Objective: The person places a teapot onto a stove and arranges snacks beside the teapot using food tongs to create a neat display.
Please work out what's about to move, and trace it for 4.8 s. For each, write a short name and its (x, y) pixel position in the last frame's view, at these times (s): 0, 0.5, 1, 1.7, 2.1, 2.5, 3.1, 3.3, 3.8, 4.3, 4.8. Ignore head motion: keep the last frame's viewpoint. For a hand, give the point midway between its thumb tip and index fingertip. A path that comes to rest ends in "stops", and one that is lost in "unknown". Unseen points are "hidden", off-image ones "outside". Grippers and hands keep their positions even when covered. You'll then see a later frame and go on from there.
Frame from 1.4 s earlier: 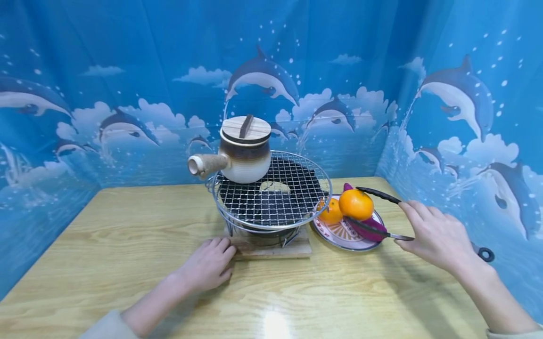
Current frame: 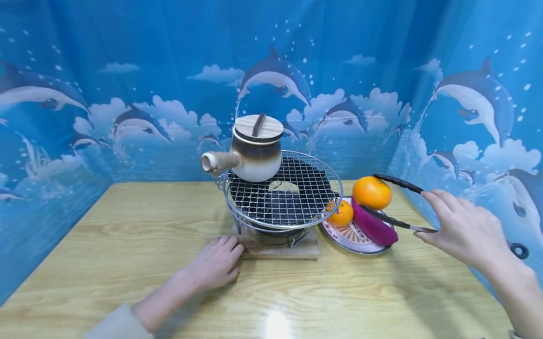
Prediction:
black-tipped metal tongs: (433, 215) (427, 208) (416, 203) (391, 196) (376, 193) (358, 193) (343, 192) (339, 191) (321, 191) (311, 193) (310, 193)
orange: (372, 193) (363, 188) (353, 184) (329, 179) (313, 181) (297, 184) (282, 185) (279, 184) (262, 188) (254, 190) (253, 190)
right hand: (421, 217) (417, 213) (407, 206) (381, 198) (365, 196) (348, 197) (332, 196) (328, 194) (312, 195) (301, 197) (299, 197)

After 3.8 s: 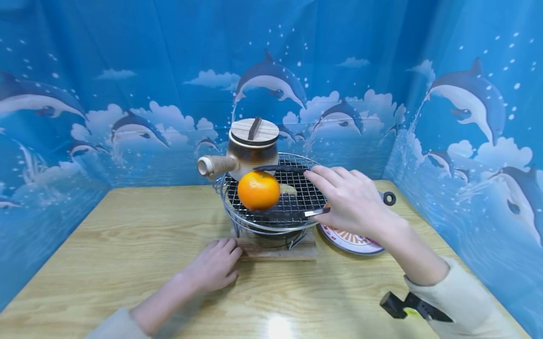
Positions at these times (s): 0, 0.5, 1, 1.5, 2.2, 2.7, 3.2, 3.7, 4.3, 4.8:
black-tipped metal tongs: (317, 192) (307, 195) (306, 194) (304, 195) (302, 196) (300, 196) (303, 196) (311, 195) (331, 194) (349, 194)
orange: (259, 190) (251, 193) (250, 193) stops
right hand: (308, 196) (298, 199) (296, 198) (294, 198) (291, 200) (290, 201) (292, 200) (300, 199) (321, 194) (338, 195)

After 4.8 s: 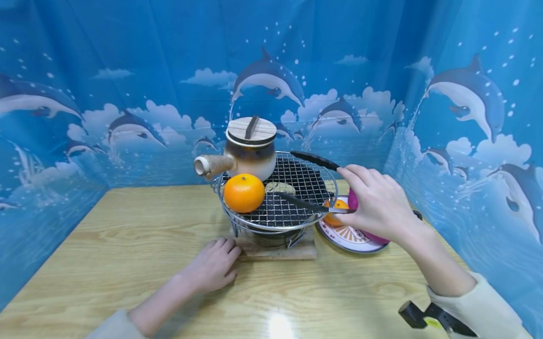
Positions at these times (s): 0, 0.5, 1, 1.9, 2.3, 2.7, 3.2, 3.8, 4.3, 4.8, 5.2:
black-tipped metal tongs: (347, 193) (366, 193) (382, 193) (403, 198) (408, 199) (408, 203) (402, 209) (395, 217) (388, 219) (382, 222) (380, 222)
right hand: (336, 194) (355, 192) (371, 192) (391, 196) (397, 197) (397, 201) (393, 209) (387, 216) (380, 219) (373, 224) (371, 224)

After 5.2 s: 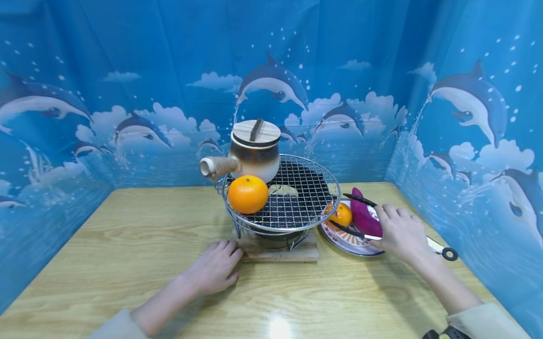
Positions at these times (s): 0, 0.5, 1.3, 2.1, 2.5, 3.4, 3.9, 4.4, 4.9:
black-tipped metal tongs: (383, 225) (380, 227) (379, 227) (381, 226) (383, 224) (391, 220) (398, 218) (404, 215) (408, 213)
orange: (339, 216) (339, 216) (339, 216) (339, 214) (340, 211) (348, 203) (354, 198) (358, 195) (360, 191)
right hand: (373, 227) (368, 230) (369, 230) (370, 229) (373, 225) (382, 221) (390, 218) (396, 215) (400, 212)

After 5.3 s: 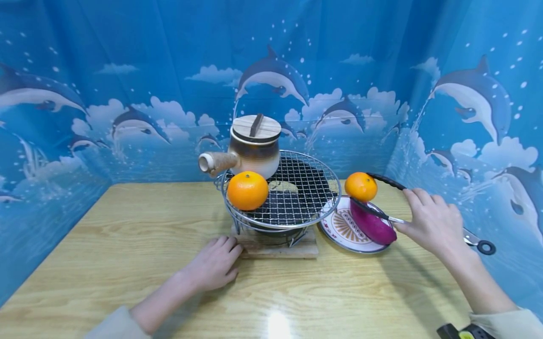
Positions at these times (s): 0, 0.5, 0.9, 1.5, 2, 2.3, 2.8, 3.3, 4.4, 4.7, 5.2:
black-tipped metal tongs: (409, 209) (409, 209) (411, 208) (420, 206) (421, 205) (422, 204) (418, 202) (413, 203) (400, 204) (398, 206) (393, 208)
orange: (361, 187) (361, 187) (361, 184) (365, 181) (364, 178) (362, 176) (355, 174) (349, 175) (334, 179) (329, 182) (322, 186)
right hand: (400, 208) (400, 209) (402, 208) (408, 206) (410, 205) (409, 204) (405, 202) (400, 203) (387, 206) (384, 208) (374, 208)

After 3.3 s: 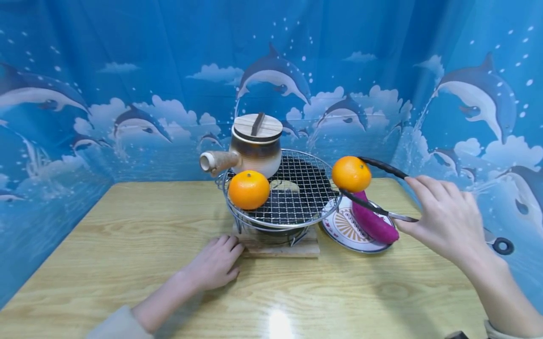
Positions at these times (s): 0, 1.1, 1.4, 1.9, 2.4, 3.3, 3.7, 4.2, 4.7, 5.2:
black-tipped metal tongs: (416, 202) (402, 204) (400, 205) (395, 208) (388, 211) (379, 215) (376, 214) (375, 213) (371, 213) (368, 212)
orange: (351, 174) (335, 179) (331, 181) (323, 186) (313, 191) (304, 200) (302, 201) (300, 202) (297, 202) (295, 200)
right hand: (403, 203) (389, 205) (386, 207) (376, 208) (369, 212) (364, 217) (360, 217) (359, 216) (355, 215) (352, 214)

